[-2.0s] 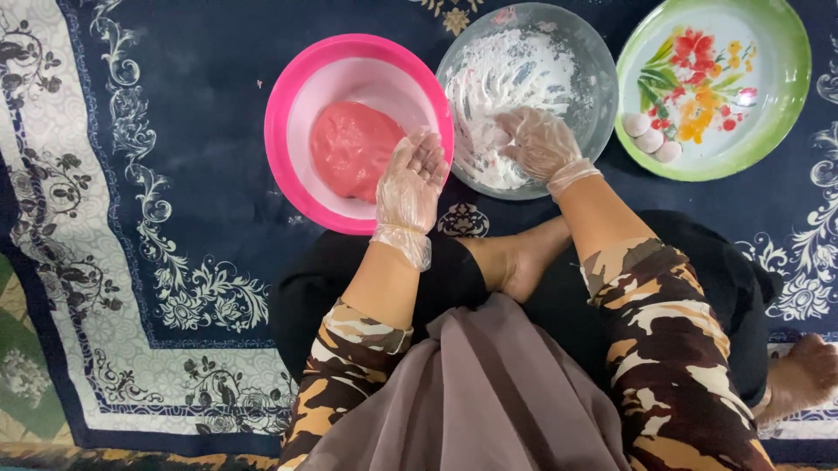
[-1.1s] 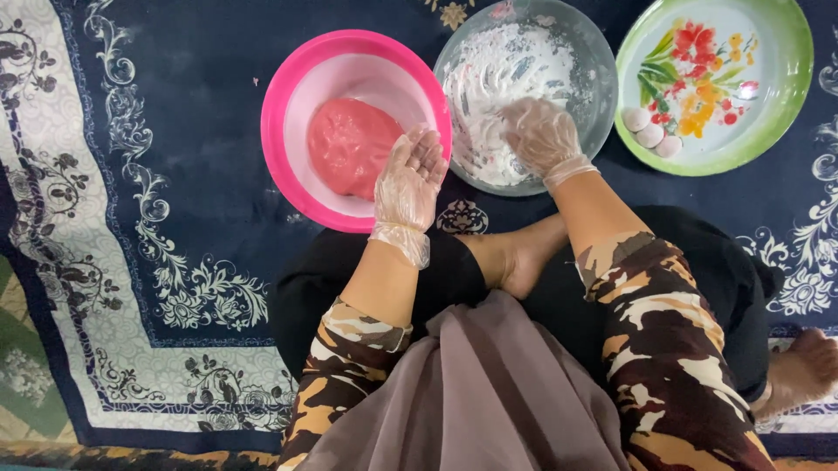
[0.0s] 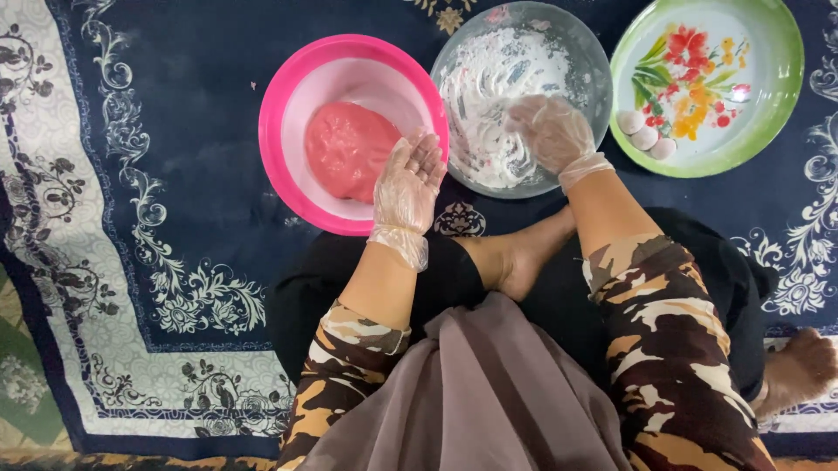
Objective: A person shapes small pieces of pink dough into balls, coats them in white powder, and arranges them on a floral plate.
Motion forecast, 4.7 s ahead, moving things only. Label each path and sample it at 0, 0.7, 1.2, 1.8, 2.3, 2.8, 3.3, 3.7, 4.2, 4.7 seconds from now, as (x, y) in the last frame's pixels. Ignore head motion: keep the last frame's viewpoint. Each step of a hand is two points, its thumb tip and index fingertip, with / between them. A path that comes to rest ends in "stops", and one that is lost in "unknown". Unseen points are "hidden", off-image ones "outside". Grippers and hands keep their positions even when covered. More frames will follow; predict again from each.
powder-coated dough ball: hidden hidden hidden (538, 113) (540, 117) (551, 119) (548, 117) (553, 103) (568, 92) (550, 113)
right hand: (518, 126)/(510, 117) (520, 119)/(521, 105) (513, 122)/(515, 118) (520, 118)/(529, 105) (542, 98)/(534, 99) (553, 87)/(535, 98) (550, 86)/(532, 99) (560, 85)/(535, 94) (580, 69)/(539, 88) (526, 130)/(521, 108)

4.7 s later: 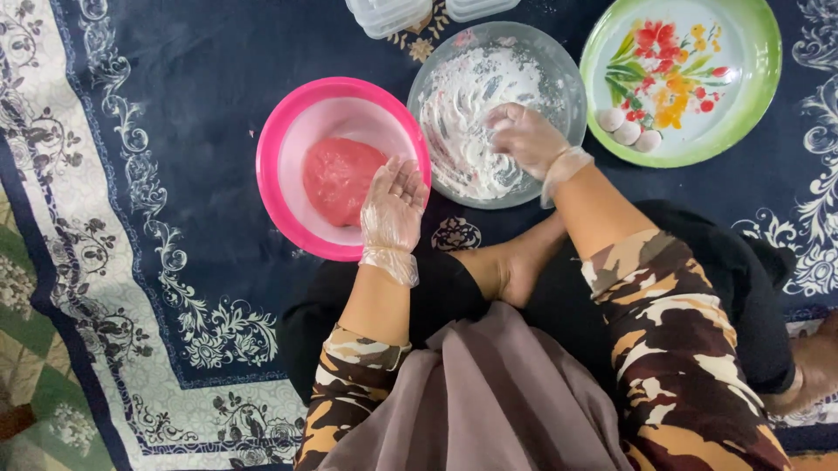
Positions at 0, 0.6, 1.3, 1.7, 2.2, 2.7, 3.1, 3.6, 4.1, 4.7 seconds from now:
powder-coated dough ball: (503, 124) (513, 111) (688, 94) (695, 134) (687, 146) stops
small piece of pink dough: hidden hidden hidden hidden hidden hidden hidden (439, 171) (427, 168) (411, 164)
left hand: (384, 167)/(398, 158) (382, 166)/(396, 158) (378, 169)/(388, 158) (372, 171)/(381, 158) (373, 171)/(379, 156) (370, 174)/(377, 158) (328, 161)/(334, 141) (388, 170)/(374, 151) (389, 159)/(383, 159) (395, 168)/(399, 158)
right hand: (499, 141)/(492, 121) (496, 118)/(498, 103) (662, 113)/(669, 92) (678, 143)/(672, 132) (676, 145)/(667, 138) (674, 121)/(664, 116) (569, 125)/(559, 112) (453, 174)/(454, 170) (450, 160)/(460, 160) (420, 173)/(426, 169)

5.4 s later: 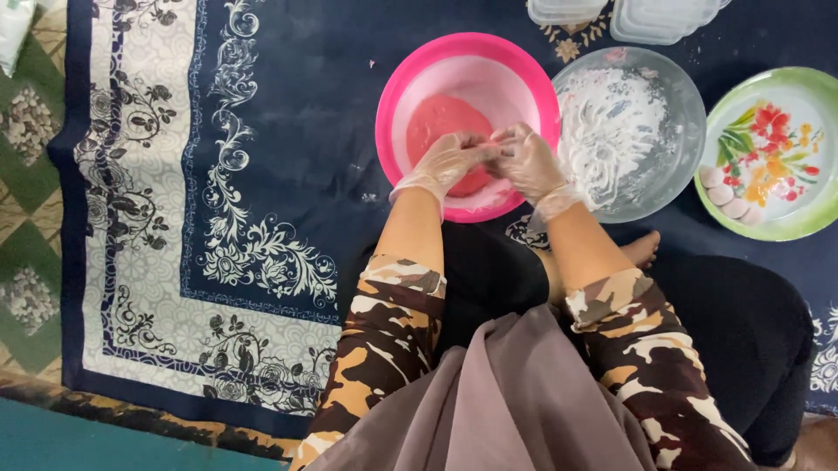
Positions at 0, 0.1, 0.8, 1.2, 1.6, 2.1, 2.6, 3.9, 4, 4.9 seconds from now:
small piece of pink dough: (491, 147) (481, 149) (473, 151) (477, 147) (472, 149) (478, 149) (477, 155) (605, 192) (615, 203) (605, 206)
left hand: (494, 151)/(485, 142) (492, 156)/(482, 144) (472, 147)/(469, 139) (478, 147)/(469, 134) (474, 143)/(472, 137) (476, 145)/(469, 138) (476, 142)/(469, 131) (605, 193)/(596, 179) (622, 217)/(613, 185) (592, 211)/(592, 199)
right hand: (483, 158)/(490, 133) (479, 158)/(485, 142) (479, 161)/(480, 156) (469, 171)/(483, 145) (480, 160)/(479, 152) (474, 152)/(482, 146) (478, 164)/(483, 165) (601, 209)/(616, 184) (616, 212)/(629, 196) (591, 228)/(612, 187)

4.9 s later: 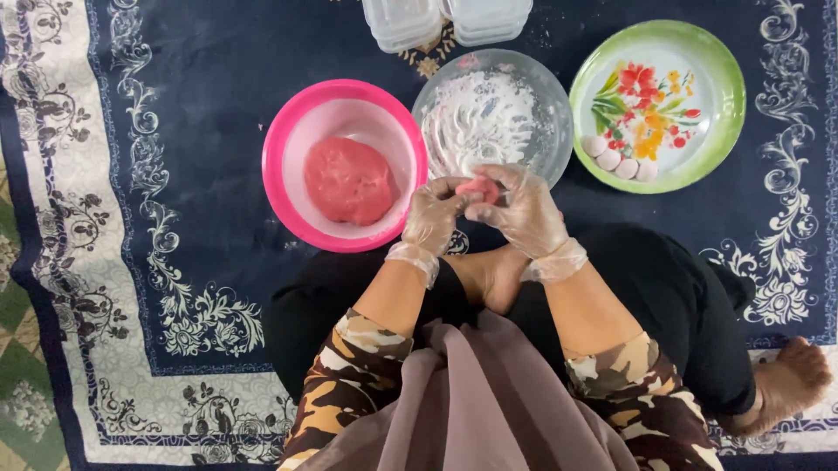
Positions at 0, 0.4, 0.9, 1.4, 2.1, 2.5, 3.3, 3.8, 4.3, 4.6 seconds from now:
small piece of pink dough: (478, 190) (472, 190) (476, 183) (456, 174) (475, 189) (476, 186) (490, 185) (476, 175) (477, 185) (477, 189)
left hand: (477, 197)/(477, 186) (466, 188)/(467, 188) (443, 171)/(456, 185) (457, 177)/(455, 175) (481, 193)/(469, 169) (479, 191)/(469, 183) (484, 188)/(479, 185) (473, 185)/(464, 168) (478, 193)/(472, 179) (468, 189)/(462, 184)
right hand: (458, 213)/(469, 172) (478, 185)/(482, 181) (503, 162)/(501, 162) (475, 187)/(477, 168) (484, 183)/(476, 176) (477, 191)/(482, 177) (487, 175)/(498, 173) (474, 189)/(483, 172) (466, 203)/(475, 175) (482, 186)/(489, 181)

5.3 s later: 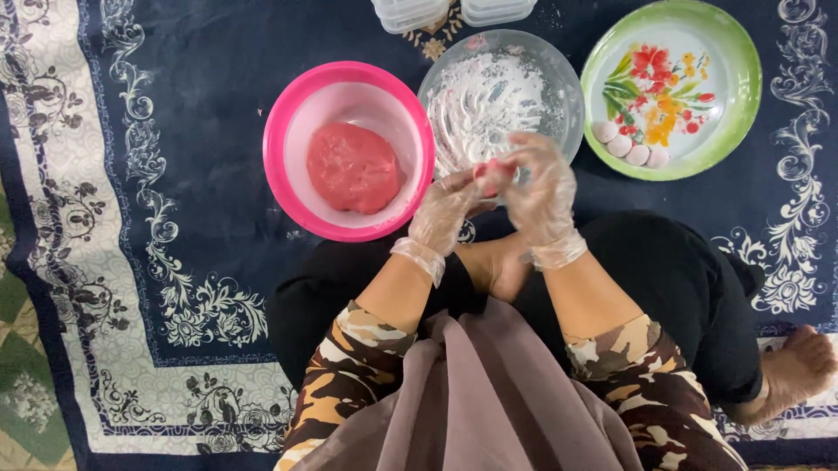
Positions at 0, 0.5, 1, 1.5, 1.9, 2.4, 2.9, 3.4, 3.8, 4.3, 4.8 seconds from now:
small piece of pink dough: (494, 174) (487, 161) (484, 178) (481, 172) (482, 166) (472, 164) (483, 178) (479, 181) (481, 178) (477, 168) (482, 160)
left hand: (487, 175)/(485, 173) (477, 180)/(466, 159) (482, 185)/(476, 167) (471, 169)/(463, 164) (446, 159)/(447, 160) (469, 173)/(466, 160) (482, 183)/(478, 151) (482, 186)/(475, 165) (479, 179)/(472, 168) (445, 158)/(445, 162) (445, 158)/(447, 159)
right hand: (490, 164)/(504, 162) (482, 173)/(492, 159) (492, 168)/(487, 165) (490, 172)/(497, 158) (520, 152)/(524, 141) (485, 171)/(485, 156) (484, 182)/(486, 165) (478, 193)/(480, 171) (481, 185)/(486, 170) (506, 165)/(507, 153) (521, 151)/(534, 140)

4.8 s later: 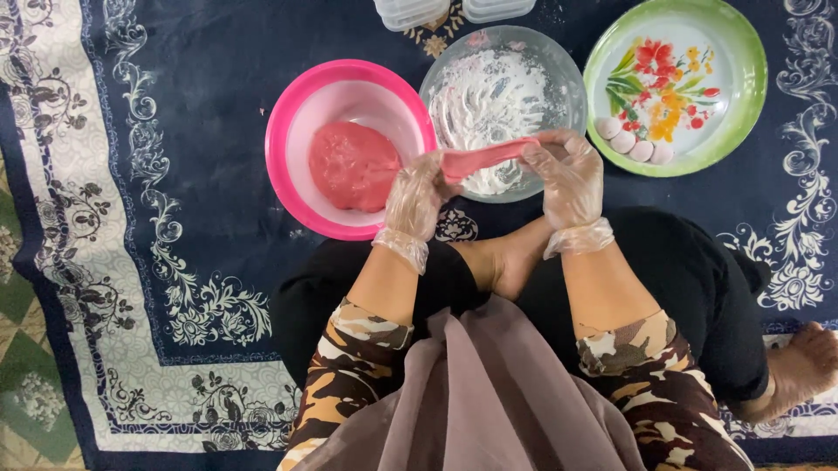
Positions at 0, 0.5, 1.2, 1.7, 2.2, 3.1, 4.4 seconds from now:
small piece of pink dough: (483, 157) (472, 155) (485, 184) (476, 168) (482, 169) (492, 157) (493, 164)
left hand: (446, 155)/(448, 156) (469, 166)/(465, 154) (482, 184)/(480, 174) (475, 168)/(467, 153) (482, 172)/(470, 159) (449, 154)/(463, 151) (464, 164)/(461, 166)
right hand: (523, 148)/(536, 137) (517, 156)/(515, 136) (486, 187)/(489, 168) (484, 176)/(489, 151) (486, 176)/(494, 162) (523, 148)/(539, 148) (524, 151)/(528, 144)

